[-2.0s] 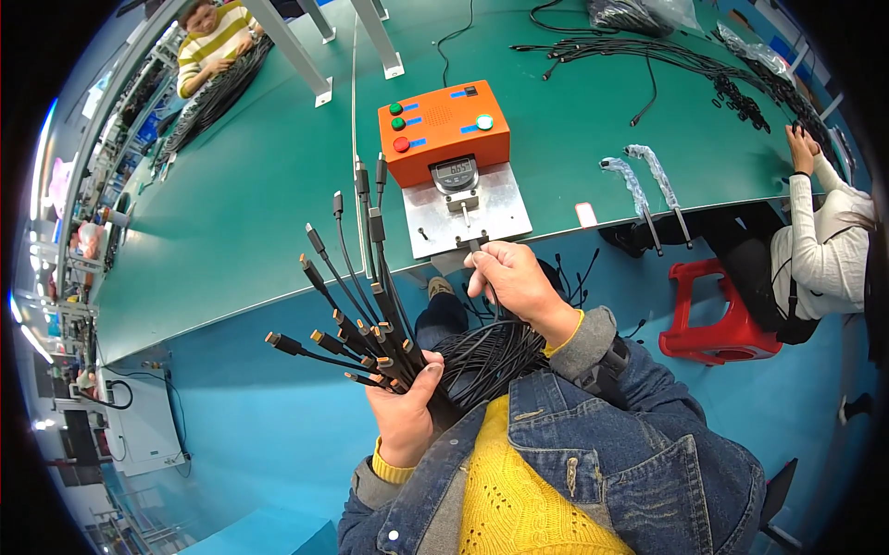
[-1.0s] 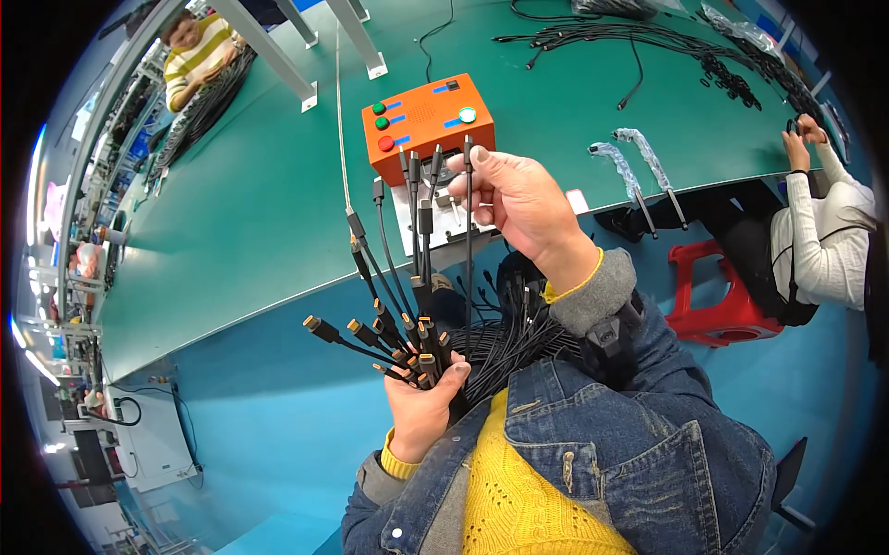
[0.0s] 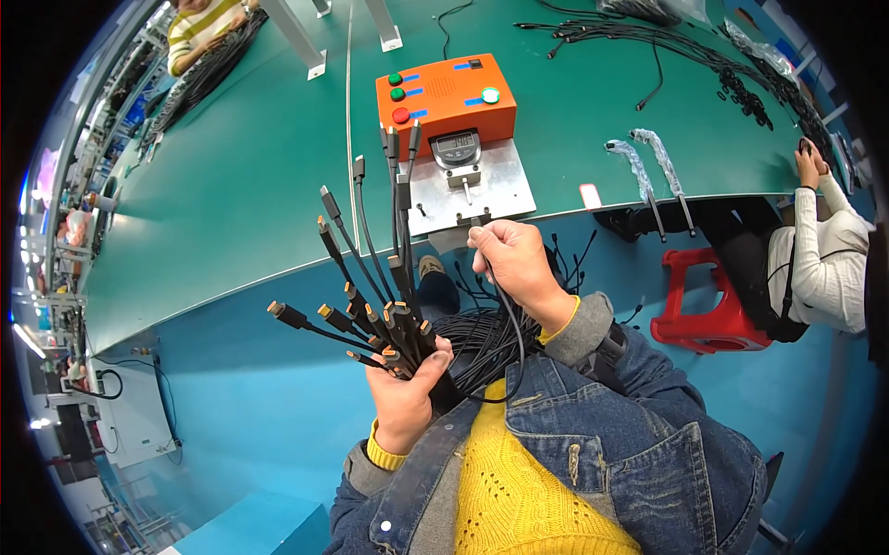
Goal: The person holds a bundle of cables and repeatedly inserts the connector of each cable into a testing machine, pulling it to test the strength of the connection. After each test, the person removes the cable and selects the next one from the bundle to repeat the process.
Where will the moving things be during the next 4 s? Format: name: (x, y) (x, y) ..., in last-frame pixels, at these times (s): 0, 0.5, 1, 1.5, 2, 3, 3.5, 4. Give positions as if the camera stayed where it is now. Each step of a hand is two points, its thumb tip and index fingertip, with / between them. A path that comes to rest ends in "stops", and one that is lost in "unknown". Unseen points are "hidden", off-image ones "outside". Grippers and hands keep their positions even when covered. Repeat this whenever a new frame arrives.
bundle of black cables: (417, 358) (419, 359) (419, 360) (416, 351) (427, 338) (383, 325) (371, 335) (374, 341)
black cable with connector: hidden hidden hidden hidden (443, 310) (487, 296) (484, 290) (486, 298)
left hand: (442, 354)/(428, 332) (439, 353)/(427, 327) (440, 356)/(427, 331) (440, 354)/(422, 331) (453, 332)/(439, 317) (397, 309)/(385, 295) (390, 330)/(369, 296) (399, 343)/(392, 320)
right hand: (472, 231)/(471, 247) (472, 228)/(470, 246) (472, 228)/(470, 246) (482, 278)/(493, 265) (449, 310)/(437, 311) (477, 235)/(473, 257) (475, 231)/(472, 254) (473, 242)/(473, 264)

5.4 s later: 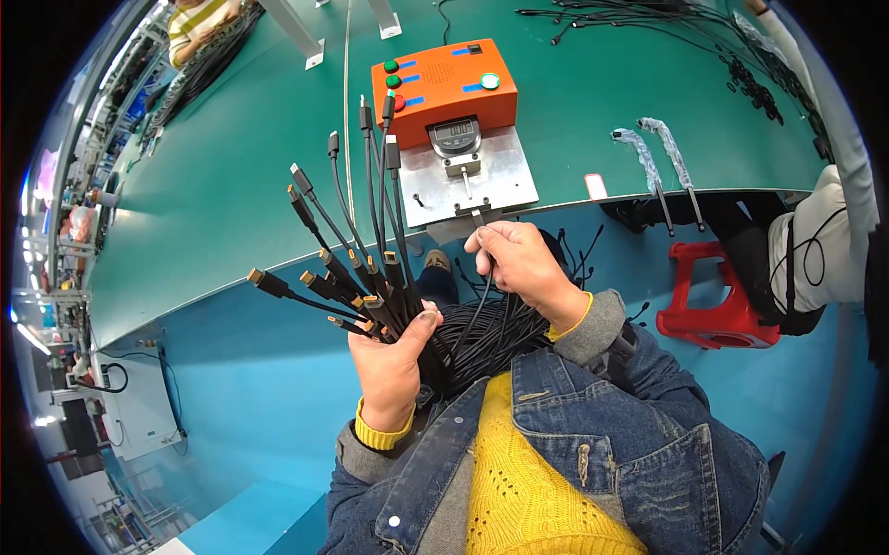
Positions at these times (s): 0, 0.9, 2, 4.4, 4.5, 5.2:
bundle of black cables: (408, 330) (403, 327) (437, 341) (413, 335) (413, 334) (429, 339)
black cable with connector: hidden hidden (484, 224) hidden hidden (541, 293)
left hand: (428, 310)/(416, 298) (427, 316)/(412, 299) (467, 337)/(451, 306) (438, 328)/(421, 308) (437, 329)/(418, 305) (456, 334)/(437, 309)

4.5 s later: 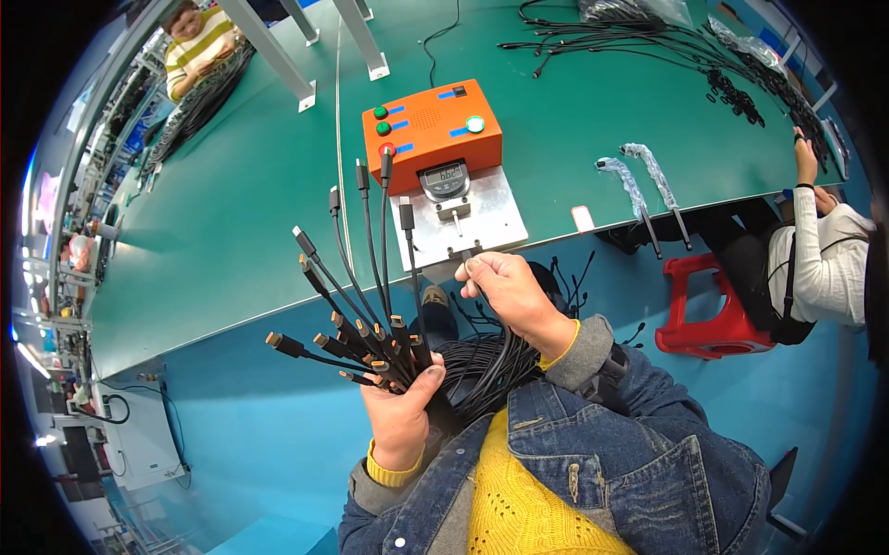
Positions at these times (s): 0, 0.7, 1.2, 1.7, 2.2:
black cable with connector: hidden (450, 283) (502, 326) (490, 333) (481, 323)
left hand: (437, 369)/(418, 348) (455, 373)/(436, 350) (445, 365)/(416, 340) (444, 369)/(421, 348) (442, 367)/(421, 347)

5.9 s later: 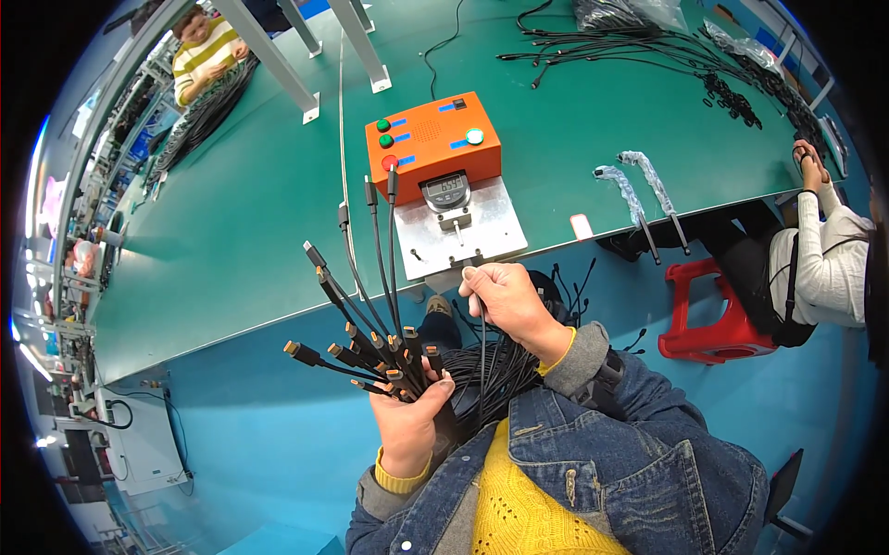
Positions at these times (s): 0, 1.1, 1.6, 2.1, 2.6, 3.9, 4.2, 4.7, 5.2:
bundle of black cables: (420, 386) (401, 349) (389, 334) (394, 348) (394, 350) (410, 340) (389, 326) (392, 321) (395, 333)
black cable with connector: hidden hidden (392, 302) (401, 316) (407, 320) (448, 337) (488, 322) (488, 326) (482, 329)
left hand: (448, 382)/(422, 360) (428, 344)/(415, 326) (401, 325)/(390, 307) (409, 338)/(397, 322) (415, 342)/(399, 326) (436, 331)/(424, 316) (407, 312)/(390, 297) (412, 311)/(397, 292) (411, 327)/(395, 306)
right hand: (466, 270)/(465, 297) (472, 286)/(466, 307) (474, 278)/(467, 297) (474, 272)/(464, 290) (470, 275)/(461, 293) (447, 307)/(446, 323) (478, 279)/(479, 294) (476, 283)/(478, 294) (472, 285)/(472, 297)

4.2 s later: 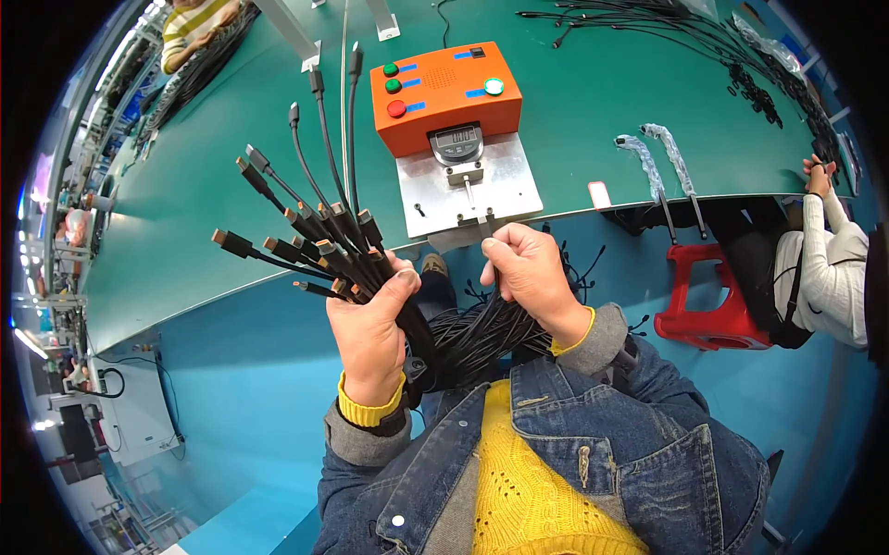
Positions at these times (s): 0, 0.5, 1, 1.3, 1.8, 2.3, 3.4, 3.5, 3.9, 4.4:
bundle of black cables: (389, 289) (392, 284) (395, 297) (396, 294) (391, 304) (384, 307) (390, 308) (397, 310) (420, 294) (429, 274)
black cable with connector: hidden hidden hidden hidden hidden hidden hidden (417, 284) (450, 289) (471, 272)
left hand: (409, 273)/(390, 257) (416, 273)/(399, 251) (413, 291)/(396, 267) (414, 289)/(398, 251) (404, 296)/(394, 262) (402, 301)/(383, 269) (411, 302)/(397, 275) (419, 303)/(409, 278) (446, 277)/(436, 258) (450, 256)/(439, 238)

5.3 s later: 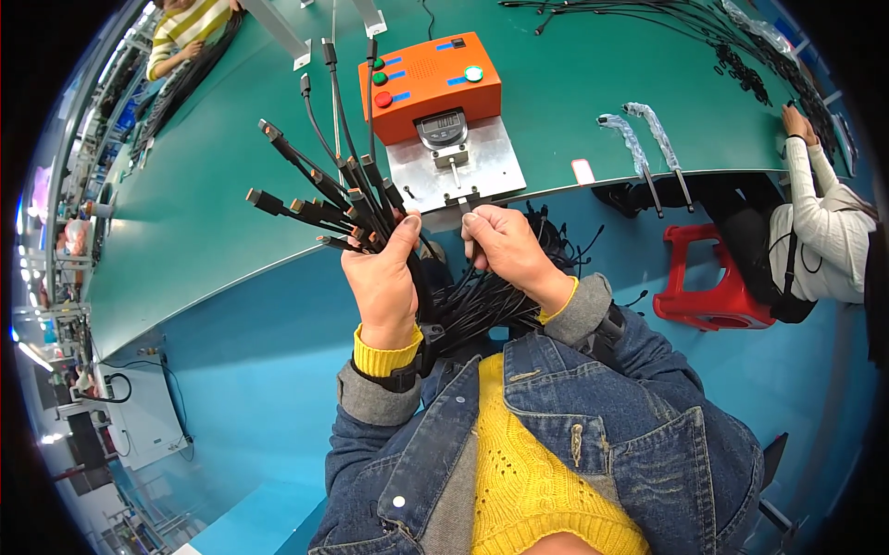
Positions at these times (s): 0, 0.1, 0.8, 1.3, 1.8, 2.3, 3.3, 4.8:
bundle of black cables: (394, 243) (391, 242) (391, 253) (392, 250) (417, 256) (414, 267) (403, 273) (404, 277)
black cable with connector: hidden hidden hidden (399, 220) (441, 237) (502, 253) (481, 266) (503, 265)
left hand: (412, 220)/(399, 212) (411, 222)/(399, 214) (413, 232)/(403, 222) (412, 235)/(401, 223) (442, 246)/(434, 229) (444, 250)/(436, 248) (424, 256)/(411, 246) (424, 271)/(412, 246)
right hand: (467, 218)/(466, 242) (467, 216)/(466, 240) (465, 213)/(462, 236) (464, 213)/(463, 236) (484, 223)/(486, 222) (496, 211)/(486, 225) (467, 223)/(467, 238) (492, 229)/(500, 238)

